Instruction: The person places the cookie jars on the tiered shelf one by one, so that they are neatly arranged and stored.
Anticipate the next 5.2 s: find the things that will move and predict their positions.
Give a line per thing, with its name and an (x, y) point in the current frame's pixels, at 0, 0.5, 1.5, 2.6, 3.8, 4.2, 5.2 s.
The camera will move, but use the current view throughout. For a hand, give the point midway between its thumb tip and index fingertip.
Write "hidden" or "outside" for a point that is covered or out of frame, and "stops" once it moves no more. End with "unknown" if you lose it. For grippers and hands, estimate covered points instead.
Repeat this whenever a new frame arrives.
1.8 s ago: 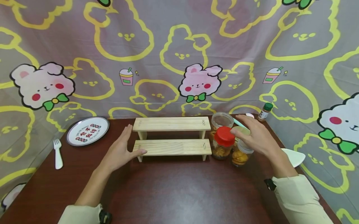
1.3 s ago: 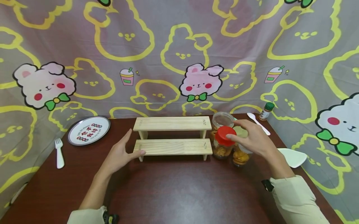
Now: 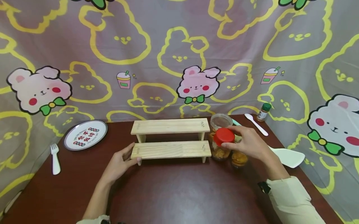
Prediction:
red-lidded cookie jar: (222, 144) (223, 145) (222, 134) (209, 119) (191, 114) (183, 113) (165, 112)
right hand: (224, 137) (225, 137) (227, 123) (213, 107) (193, 102) (185, 102) (164, 101)

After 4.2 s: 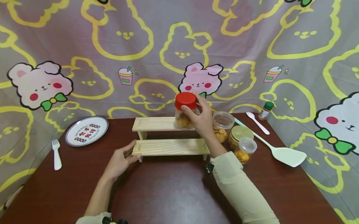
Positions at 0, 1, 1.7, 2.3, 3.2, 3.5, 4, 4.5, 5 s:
red-lidded cookie jar: (185, 110) (167, 109) (155, 108) (147, 109) stops
right hand: (187, 100) (166, 98) (154, 97) (145, 97) (156, 100) (161, 102) (172, 106) (184, 111) (194, 119)

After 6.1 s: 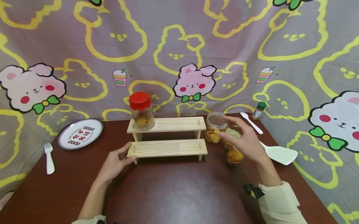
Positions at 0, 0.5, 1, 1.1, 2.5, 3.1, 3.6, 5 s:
narrow cookie jar with translucent lid: (236, 153) (236, 153) (238, 152) (238, 152) (233, 136) (221, 124) (213, 116) (198, 111)
right hand: (222, 126) (237, 135) (237, 142) (237, 143) (236, 124) (224, 111) (216, 103) (197, 99)

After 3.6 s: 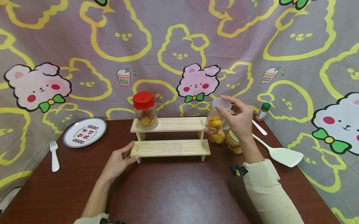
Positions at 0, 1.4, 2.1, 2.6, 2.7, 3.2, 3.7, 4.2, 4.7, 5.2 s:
narrow cookie jar with translucent lid: (217, 116) (202, 111) (191, 111) (185, 110) stops
right hand: (220, 103) (201, 99) (189, 97) (183, 96) (183, 96) (186, 98) (200, 104) (211, 109) (219, 115) (217, 119)

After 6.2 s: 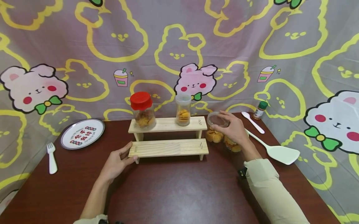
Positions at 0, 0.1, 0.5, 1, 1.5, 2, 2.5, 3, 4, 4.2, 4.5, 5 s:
wide cookie jar with clear lid: (216, 128) (216, 127) (217, 124) (219, 123) (216, 127) (203, 134) (196, 136) (195, 137) (172, 139) (166, 139) (160, 139) (153, 139)
right hand: (214, 121) (214, 120) (217, 117) (220, 114) (216, 118) (202, 126) (196, 131) (194, 128) (171, 132) (166, 132) (158, 132) (151, 132)

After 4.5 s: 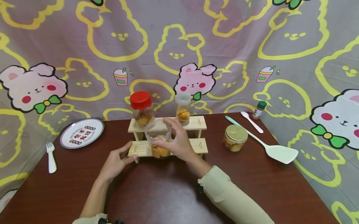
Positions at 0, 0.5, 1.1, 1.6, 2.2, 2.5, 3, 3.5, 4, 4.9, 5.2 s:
wide cookie jar with clear lid: (159, 138) (153, 138) stops
right hand: (158, 132) (151, 131) (149, 130) (149, 130) (159, 128) (171, 125) (191, 123) (213, 121) (232, 123) (237, 132) (236, 133)

